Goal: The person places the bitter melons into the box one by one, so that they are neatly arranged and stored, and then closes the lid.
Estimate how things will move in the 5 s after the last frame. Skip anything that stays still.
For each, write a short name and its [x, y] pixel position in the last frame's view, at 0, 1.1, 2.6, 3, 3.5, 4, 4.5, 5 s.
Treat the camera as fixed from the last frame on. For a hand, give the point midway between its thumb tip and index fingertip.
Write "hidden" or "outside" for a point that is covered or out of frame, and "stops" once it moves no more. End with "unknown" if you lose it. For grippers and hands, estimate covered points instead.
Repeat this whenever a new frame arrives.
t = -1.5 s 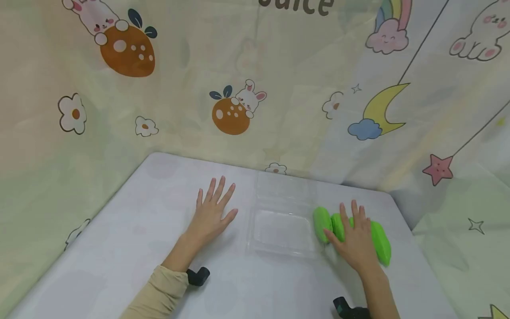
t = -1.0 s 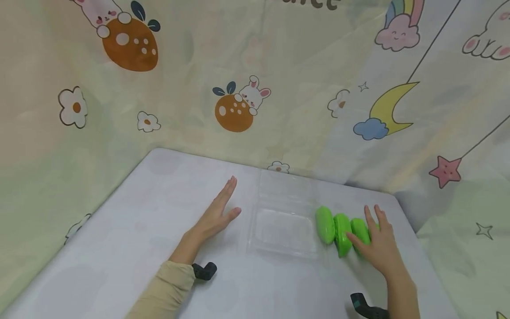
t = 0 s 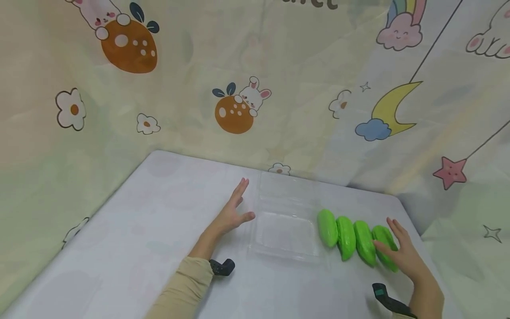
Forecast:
left hand: [253, 196] [266, 207] [267, 212] stops
right hand: [386, 230] [394, 236] [389, 246] stops

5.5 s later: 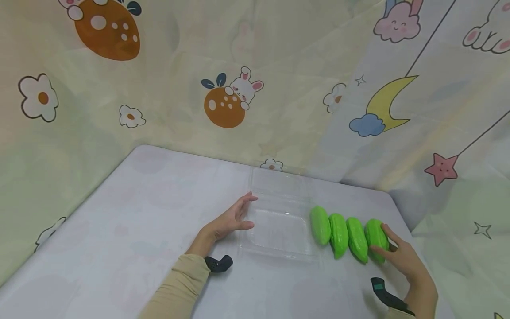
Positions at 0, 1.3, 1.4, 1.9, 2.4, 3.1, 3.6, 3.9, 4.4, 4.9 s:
green bitter melon: [377, 240] [376, 236] [376, 236] [376, 236] [376, 235] [375, 232] [373, 228] [372, 227] [370, 225] [366, 222]
right hand: [381, 235] [379, 232] [379, 232] [378, 231] [378, 230] [378, 228] [375, 224] [374, 223] [372, 221] [367, 219]

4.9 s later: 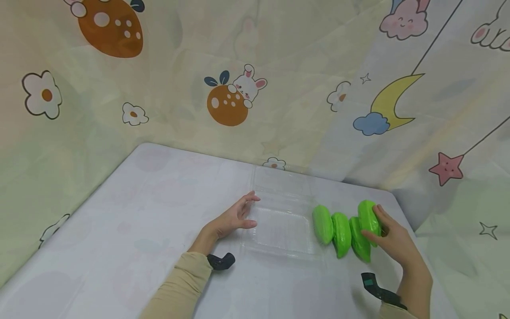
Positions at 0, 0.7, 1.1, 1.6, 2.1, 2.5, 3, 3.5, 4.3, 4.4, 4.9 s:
green bitter melon: [370, 222] [364, 219] [360, 216] [353, 214] [342, 212] [333, 210] [320, 211] [303, 213] [283, 218] [281, 219] [272, 220]
right hand: [371, 219] [365, 216] [362, 214] [354, 212] [343, 211] [333, 212] [319, 212] [304, 215] [285, 220] [282, 220] [273, 221]

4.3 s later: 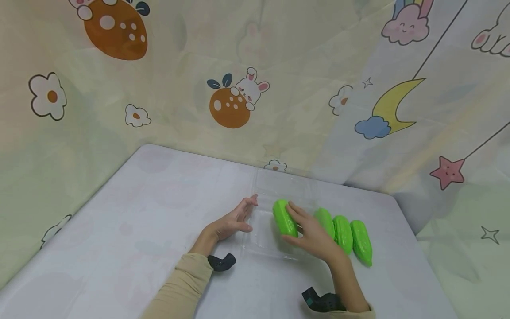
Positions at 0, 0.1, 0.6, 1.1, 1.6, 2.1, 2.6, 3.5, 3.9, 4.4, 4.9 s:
green bitter melon: [285, 221] [283, 222] [274, 222] [270, 226] [270, 228] [268, 229] [266, 228] [264, 226] stops
right hand: [286, 222] [284, 222] [275, 223] [270, 224] [269, 227] stops

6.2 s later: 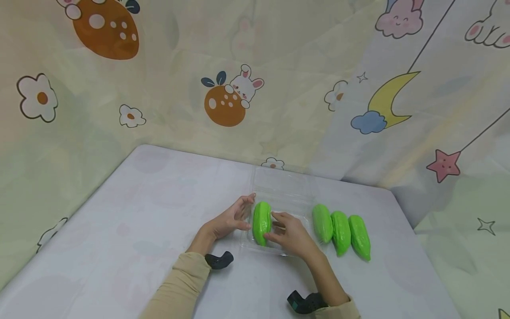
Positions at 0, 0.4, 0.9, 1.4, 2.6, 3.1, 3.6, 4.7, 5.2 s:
right hand: [268, 225] [271, 221] [281, 213] [314, 204] [364, 222] [365, 230] [364, 233] stops

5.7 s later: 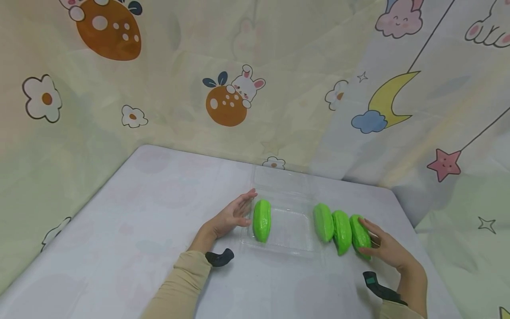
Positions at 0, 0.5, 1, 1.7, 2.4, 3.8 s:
green bitter melon: [360, 236] [360, 236] [361, 236] [363, 234] [365, 230] [356, 220]

